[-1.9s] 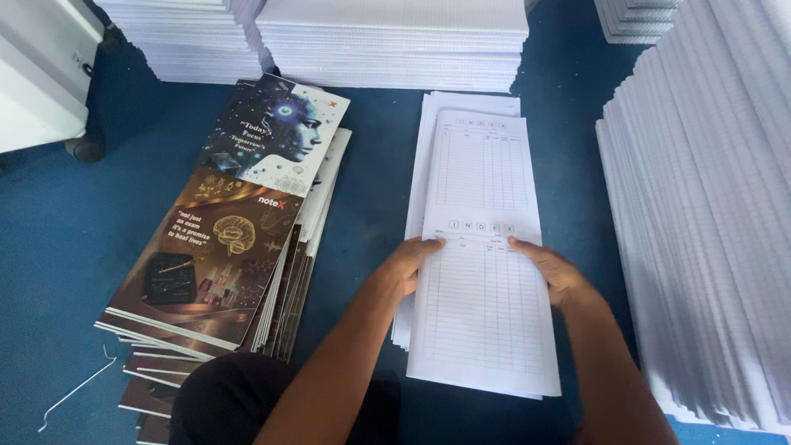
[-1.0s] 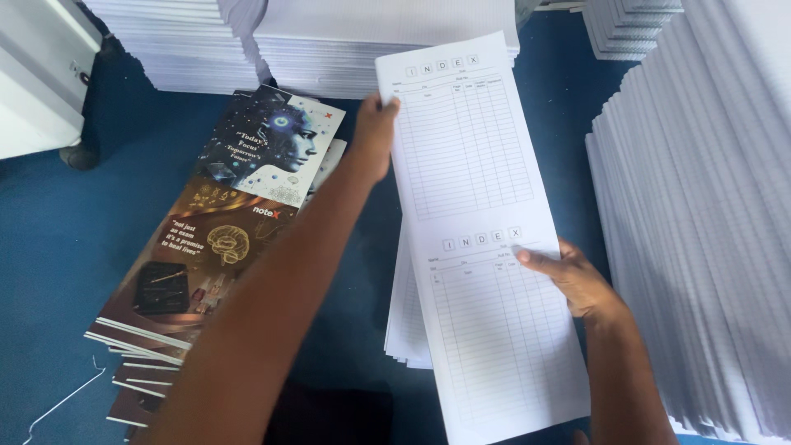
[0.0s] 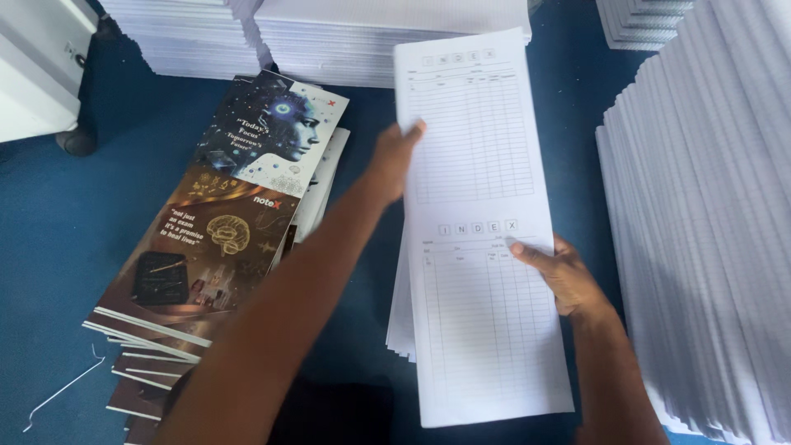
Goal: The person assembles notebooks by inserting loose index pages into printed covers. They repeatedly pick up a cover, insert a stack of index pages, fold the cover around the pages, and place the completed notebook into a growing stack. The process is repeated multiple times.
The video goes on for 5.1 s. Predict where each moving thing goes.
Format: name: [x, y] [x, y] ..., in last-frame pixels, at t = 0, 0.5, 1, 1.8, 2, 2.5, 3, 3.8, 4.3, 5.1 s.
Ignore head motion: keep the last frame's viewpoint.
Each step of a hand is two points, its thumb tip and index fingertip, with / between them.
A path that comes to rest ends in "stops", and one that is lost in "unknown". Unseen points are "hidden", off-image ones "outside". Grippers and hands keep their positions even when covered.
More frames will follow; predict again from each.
bundle of index pages: [480, 225] [491, 217] [496, 217] [496, 223] [494, 224] [493, 226] [492, 228] [496, 232] [495, 237] [528, 224]
printed noteX notebook cover: [230, 195] [230, 195] [230, 195] [222, 196] [223, 192] [240, 182] [284, 200] [290, 190] [266, 181] [276, 194]
left hand: [422, 126]/[427, 128] [451, 207]/[452, 210] [319, 226]/[292, 200] [278, 210]/[278, 209] [269, 210]/[274, 207] [289, 173]/[286, 168] [288, 135]/[282, 141] [248, 82]/[235, 89] [231, 61]/[215, 65] [246, 60]/[243, 76]
right hand: [508, 246]/[517, 237] [516, 240]/[526, 231] [519, 240]/[530, 230] [521, 242]/[530, 236] [519, 242]/[527, 234] [517, 242]/[529, 237] [517, 243]/[527, 235] [519, 244]/[531, 234] [517, 250]/[528, 241] [554, 243]/[564, 229]

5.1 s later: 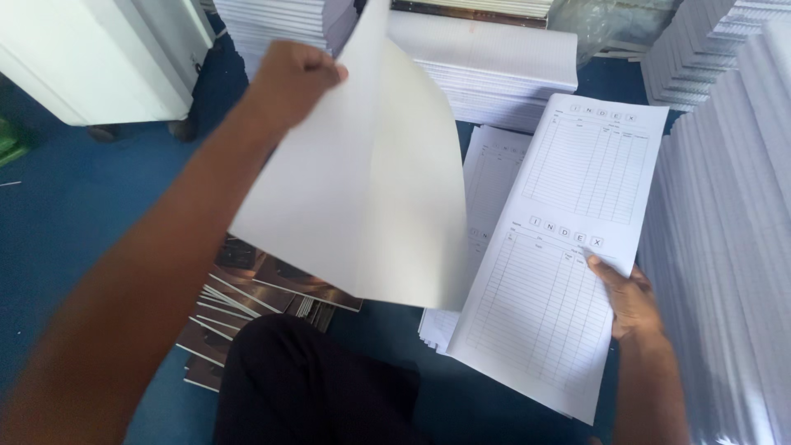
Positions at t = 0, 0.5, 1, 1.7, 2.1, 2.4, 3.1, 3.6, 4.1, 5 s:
bundle of index pages: [564, 241] [545, 249] [536, 282] hidden hidden hidden hidden hidden hidden hidden
printed noteX notebook cover: [365, 173] [419, 240] [482, 259] [504, 271] [498, 281] [501, 271] [509, 256] [510, 250] [510, 237] [510, 234]
left hand: [343, 71]/[336, 84] [428, 174]/[421, 178] [520, 243]/[500, 252] [448, 245]/[456, 253] [451, 255]/[457, 256] [451, 246]/[457, 239] [452, 216]/[455, 204] [452, 214]/[462, 204] [449, 204]/[460, 193] [451, 202]/[461, 196]
right hand: [588, 260]/[598, 251] [568, 265]/[583, 261] [535, 277]/[539, 273] [552, 280]/[549, 272] [545, 286]/[542, 277] [544, 282]/[544, 269] [554, 273]/[560, 262] [552, 272]/[553, 261] [549, 273]/[551, 257] [562, 280]/[568, 268]

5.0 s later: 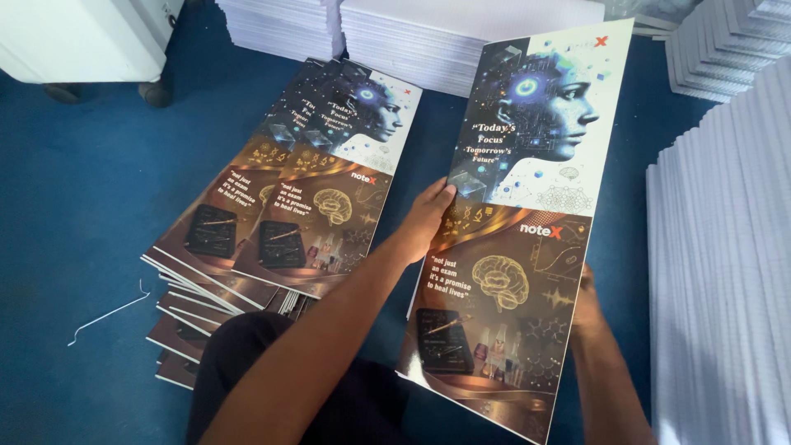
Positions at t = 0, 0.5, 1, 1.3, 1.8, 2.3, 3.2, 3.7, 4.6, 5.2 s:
printed noteX notebook cover: [512, 222] [512, 223] [509, 227] [510, 230] [517, 225] [442, 161] [13, 135] outside outside outside
left hand: [454, 187]/[463, 181] [470, 199]/[472, 196] [468, 206]/[468, 203] [469, 210]/[469, 206] [472, 207]/[471, 202] [390, 146]/[385, 135] outside outside outside outside
right hand: [560, 271]/[567, 259] [562, 266]/[564, 252] [554, 268]/[559, 253] [576, 249]/[571, 239] [553, 250]/[561, 230] [490, 182]/[490, 148] [178, 223]/[184, 192] [63, 318]/[66, 288] [115, 370]/[107, 350] [115, 383]/[109, 344]

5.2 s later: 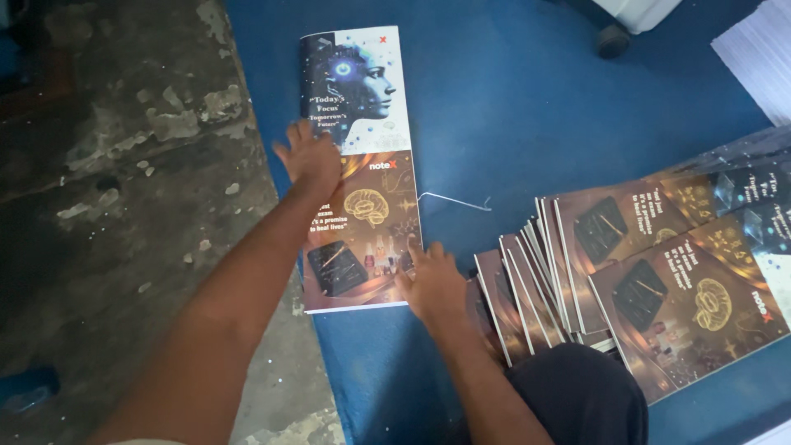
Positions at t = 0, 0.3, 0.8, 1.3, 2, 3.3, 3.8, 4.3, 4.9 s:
printed noteX notebook cover: [358, 166] [357, 159] [356, 193] stops
left hand: [335, 150]/[327, 138] [343, 150]/[334, 135] [516, 132]/[520, 118] [641, 214]/[642, 208] outside outside outside outside outside
right hand: [398, 271]/[414, 238] [405, 257]/[422, 217] [564, 228]/[576, 203] [715, 302]/[738, 275] outside outside outside outside outside

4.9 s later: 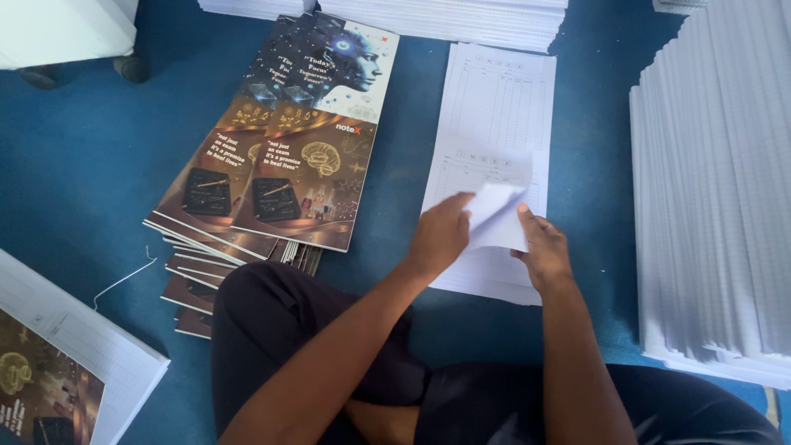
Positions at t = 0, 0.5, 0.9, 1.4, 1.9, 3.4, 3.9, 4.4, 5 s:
folded index sheet: [487, 161] [467, 169] [471, 174] [480, 183] [496, 205] [485, 198] [478, 182] stops
left hand: [468, 212]/[473, 195] [385, 178]/[373, 161] [365, 214]/[348, 200] [390, 214]/[383, 215] [416, 210]/[428, 216] [393, 185]/[388, 197] [364, 239]/[349, 244] [362, 259]/[351, 255] [404, 213]/[376, 233]
right hand: [521, 206]/[514, 220] [548, 226]/[554, 230] [555, 247]/[564, 251] [540, 253]/[547, 256] [541, 244]/[546, 241] [543, 231]/[552, 231] [574, 234]/[575, 232] [576, 235]/[580, 234] [676, 147]/[677, 140]

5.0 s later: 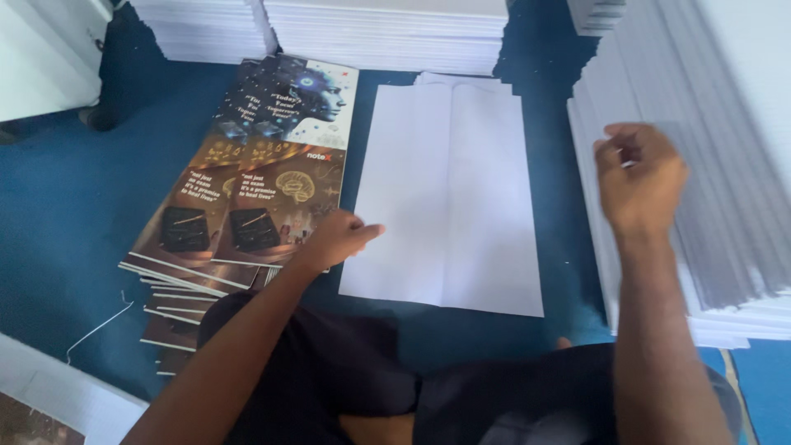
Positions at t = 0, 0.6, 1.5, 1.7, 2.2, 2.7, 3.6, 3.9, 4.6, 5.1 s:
folded index sheet: [447, 192] [447, 192] [447, 192] [447, 192] [447, 192] [447, 192] [419, 196] [416, 195] [412, 189] [462, 162]
bundle of ruled pages: [754, 87] [754, 87] [764, 118] [755, 152] [716, 157] [647, 150] [511, 186] [507, 189] [489, 191] [498, 209]
left hand: [382, 229]/[358, 250] [553, 175]/[528, 202] [704, 113]/[702, 140] [694, 132]/[690, 143] [650, 133]/[649, 143] [569, 146]/[576, 153] [394, 238]/[352, 213] [381, 231]/[353, 212] [386, 189]/[388, 186] [457, 209]/[461, 199]
right hand: [610, 146]/[610, 140] [738, 159]/[783, 130] [684, 161]/[697, 151] [737, 153]/outside [739, 151]/outside [700, 107]/[716, 90] [535, 178]/[541, 167] [533, 180]/[539, 169] [509, 185]/[516, 170] [506, 190]/[515, 175]

